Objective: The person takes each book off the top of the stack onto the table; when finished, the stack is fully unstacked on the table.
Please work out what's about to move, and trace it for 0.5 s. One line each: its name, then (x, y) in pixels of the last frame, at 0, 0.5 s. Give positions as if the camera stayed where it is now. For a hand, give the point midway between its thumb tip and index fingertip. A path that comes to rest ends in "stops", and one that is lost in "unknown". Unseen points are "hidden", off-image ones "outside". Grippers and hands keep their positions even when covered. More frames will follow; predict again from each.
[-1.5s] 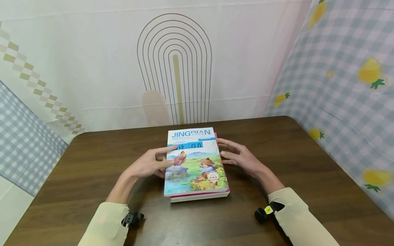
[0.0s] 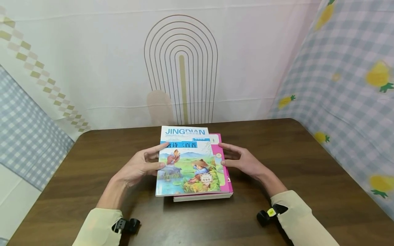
blue and white JINGDIAN poetry book: (187, 159) (177, 153)
left hand: (169, 154) (159, 148)

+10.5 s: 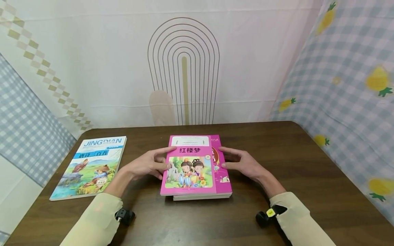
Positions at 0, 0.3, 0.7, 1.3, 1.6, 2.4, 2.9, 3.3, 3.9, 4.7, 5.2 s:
pink book with two cartoon children: (190, 164) (189, 164) (184, 161) (178, 157) (173, 149) (163, 142) (161, 156) (163, 162) stops
left hand: (175, 157) (174, 157) (171, 155) (163, 146) (158, 141) (145, 134) (147, 149) (150, 155) (152, 157) (150, 157) (164, 151)
right hand: (221, 155) (220, 155) (220, 155) (221, 155) (221, 155) (238, 153) stops

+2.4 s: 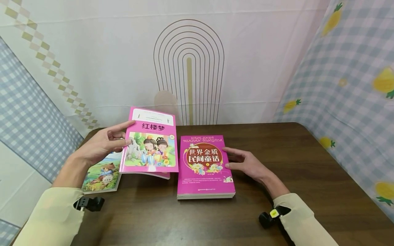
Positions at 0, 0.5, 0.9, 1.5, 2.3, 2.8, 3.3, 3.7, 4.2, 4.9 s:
pink book with two cartoon children: (151, 141) (149, 154) (151, 160) stops
left hand: (135, 132) (136, 146) (138, 153) (140, 155) (138, 155) (152, 149) (174, 152) (182, 156) (185, 159) (185, 161)

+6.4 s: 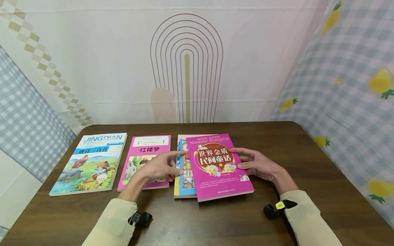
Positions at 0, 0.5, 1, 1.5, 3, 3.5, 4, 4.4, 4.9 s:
magenta folk tales book: (217, 165) (227, 157) (254, 145) (257, 155) (252, 163) stops
blue book with illustrated panels: (188, 169) (188, 169) (188, 169) (188, 169) (188, 169) (188, 169) (188, 169) (188, 169) (205, 166)
right hand: (235, 155) (245, 146) (273, 137) (274, 144) (265, 146) (238, 147) (221, 157) (217, 160) (218, 160)

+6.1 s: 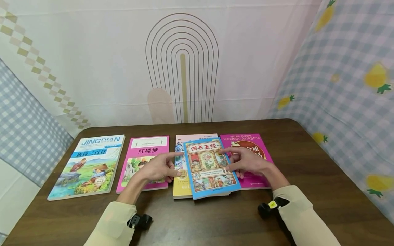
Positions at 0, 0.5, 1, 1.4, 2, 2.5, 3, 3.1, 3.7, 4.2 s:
blue book with illustrated panels: (210, 166) (214, 164) (219, 161) (228, 154) (265, 142) (287, 142) (300, 153) (301, 155) (298, 158) (296, 156)
right hand: (223, 160) (227, 157) (232, 152) (242, 146) (280, 136) (303, 136) (315, 146) (316, 148) (308, 151) (307, 150)

